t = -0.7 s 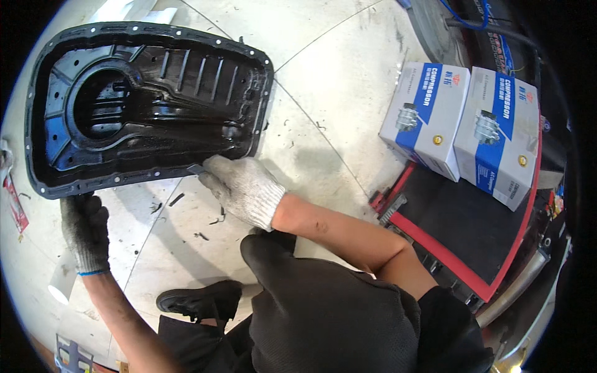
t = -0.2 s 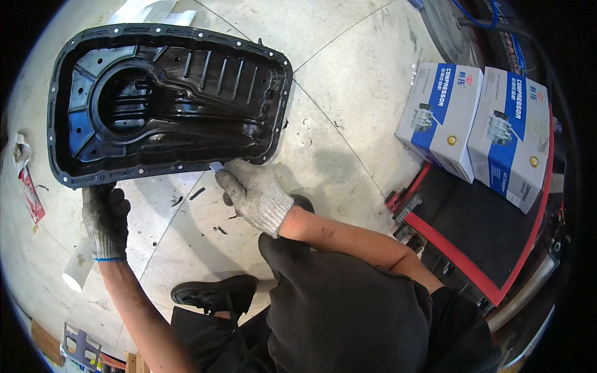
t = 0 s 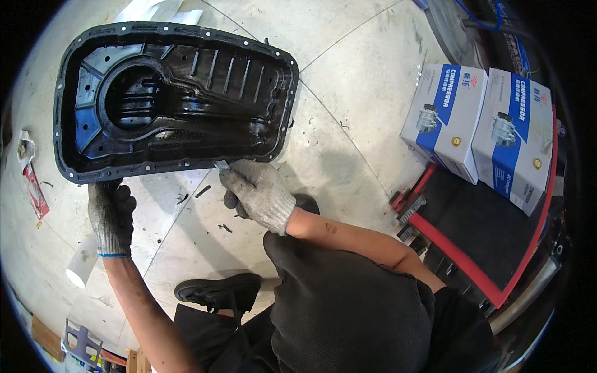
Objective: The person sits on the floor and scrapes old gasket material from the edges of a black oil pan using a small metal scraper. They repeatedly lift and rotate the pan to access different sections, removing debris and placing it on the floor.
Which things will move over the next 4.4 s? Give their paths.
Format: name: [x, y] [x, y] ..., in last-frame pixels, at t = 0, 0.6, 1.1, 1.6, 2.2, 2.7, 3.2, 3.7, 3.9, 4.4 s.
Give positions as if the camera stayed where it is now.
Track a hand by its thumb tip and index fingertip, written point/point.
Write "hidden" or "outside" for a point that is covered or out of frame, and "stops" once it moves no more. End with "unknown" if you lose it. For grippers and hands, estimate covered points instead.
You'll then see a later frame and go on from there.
black oil pan: [174, 101] [172, 99] [174, 100] [170, 99] [169, 96] [164, 97] [161, 99] [165, 101] stops
small metal scraper: [223, 167] [218, 167] [208, 169] [209, 157] [219, 170] hidden hidden hidden hidden hidden
black gasket strip: hidden hidden hidden hidden hidden hidden hidden hidden [220, 151] [210, 183]
left hand: [97, 169]/[108, 165] [96, 169]/[107, 165] [98, 169]/[110, 165] [105, 171]/[119, 175] [106, 172]/[122, 180] [94, 158]/[111, 166] stops
right hand: [223, 173]/[222, 184] [216, 173]/[217, 187] [205, 175]/[205, 191] [206, 164]/[202, 176] [228, 177]/[226, 165] [213, 128]/[201, 131] [208, 132]/[194, 137] [234, 138]/[227, 137] [241, 146]/[236, 141] [251, 195]/[240, 186]

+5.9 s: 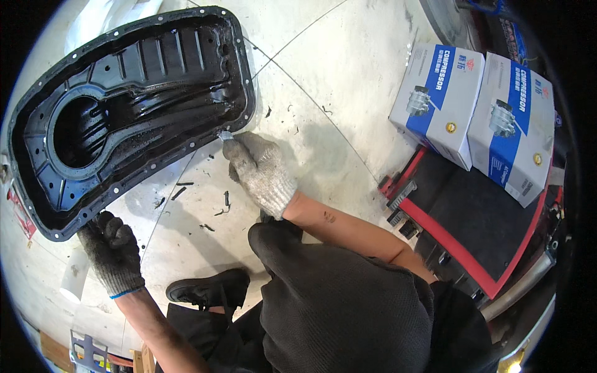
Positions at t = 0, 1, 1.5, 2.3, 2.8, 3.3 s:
small metal scraper: [226, 137] [212, 137] [205, 137] [216, 130] [191, 150] hidden
left hand: [79, 219]/[91, 218] [73, 211]/[84, 206] [75, 211]/[86, 210] [77, 211]/[90, 205] [76, 210]/[91, 204] [79, 209]/[92, 211]
right hand: [227, 146]/[226, 154] [242, 117]/[229, 112] [209, 145]/[225, 142] [223, 141]/[223, 138] [185, 165]/[187, 173] [240, 137]/[238, 135]

